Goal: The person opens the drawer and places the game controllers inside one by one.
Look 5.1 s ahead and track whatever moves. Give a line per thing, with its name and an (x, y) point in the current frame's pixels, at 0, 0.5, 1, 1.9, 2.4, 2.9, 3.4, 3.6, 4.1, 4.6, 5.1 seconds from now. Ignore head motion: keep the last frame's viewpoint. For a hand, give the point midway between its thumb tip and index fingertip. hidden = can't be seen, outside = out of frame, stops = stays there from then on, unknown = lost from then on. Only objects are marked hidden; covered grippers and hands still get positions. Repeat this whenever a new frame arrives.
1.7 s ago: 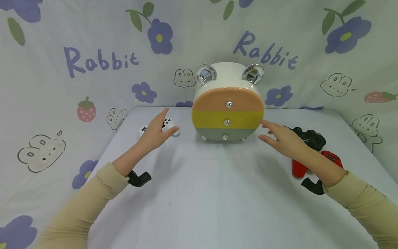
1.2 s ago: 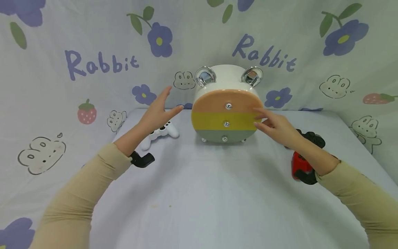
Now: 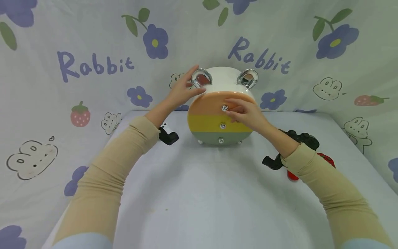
orange drawer: (221, 104) (221, 104) (221, 104) (222, 108) (224, 113) (224, 118) (224, 121) (225, 121) (227, 123) (227, 125) (227, 126)
right hand: (219, 107) (215, 108) (214, 110) (216, 115) (216, 123) (217, 130) (217, 137) (218, 139) (219, 144) (220, 149) (218, 153)

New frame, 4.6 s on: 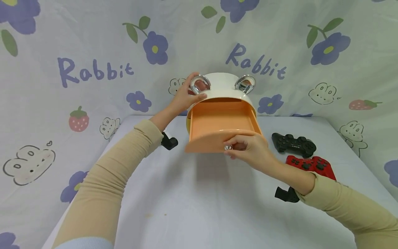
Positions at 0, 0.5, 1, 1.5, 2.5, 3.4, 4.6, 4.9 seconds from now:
right hand: (218, 151) (217, 155) (219, 155) (246, 143) (316, 142) (302, 164) (298, 170) (302, 163)

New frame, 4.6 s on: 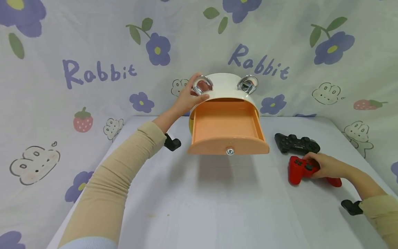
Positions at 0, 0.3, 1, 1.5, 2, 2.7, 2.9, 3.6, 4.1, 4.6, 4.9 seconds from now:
red game controller: (314, 169) (318, 162) (324, 141) (323, 126) (311, 116) (282, 107) (272, 107) (248, 109) (236, 113) (228, 116) (225, 119)
right hand: (302, 170) (306, 163) (311, 142) (311, 127) (300, 117) (270, 108) (261, 107) (237, 109) (224, 113) (216, 117) (214, 119)

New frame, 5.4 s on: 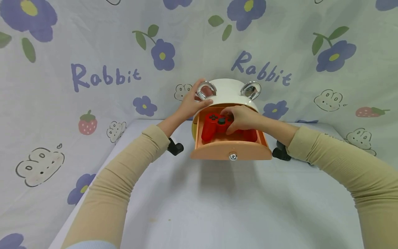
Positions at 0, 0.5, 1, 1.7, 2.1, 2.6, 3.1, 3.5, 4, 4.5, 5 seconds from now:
orange drawer: (231, 136) (231, 136) (231, 136) (231, 136) (231, 136) (231, 136) (231, 136) (230, 136) (229, 135) (229, 130) (229, 124)
right hand: (218, 124) (217, 124) (221, 121) (234, 124) (236, 145) (227, 163) (224, 165) (223, 162) (221, 156) (221, 146) (221, 136)

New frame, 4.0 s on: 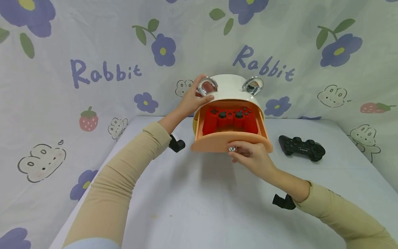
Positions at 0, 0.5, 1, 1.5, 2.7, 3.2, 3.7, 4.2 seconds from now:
orange drawer: (231, 132) (231, 126) (231, 121) (229, 114) (229, 110) stops
yellow drawer: (195, 126) (195, 126) (195, 126) (195, 126) (195, 126) (195, 126) (195, 126) (227, 130)
right hand: (223, 154) (223, 143) (222, 133) (221, 122) (220, 115) (226, 123) (221, 136) (218, 133)

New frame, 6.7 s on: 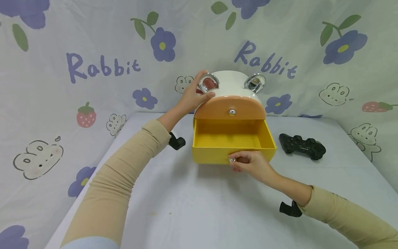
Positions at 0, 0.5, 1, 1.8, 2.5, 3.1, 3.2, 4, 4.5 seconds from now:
right hand: (224, 164) (223, 168) (224, 171) (249, 161) (288, 116) (299, 118) (299, 121) (290, 143) (290, 146)

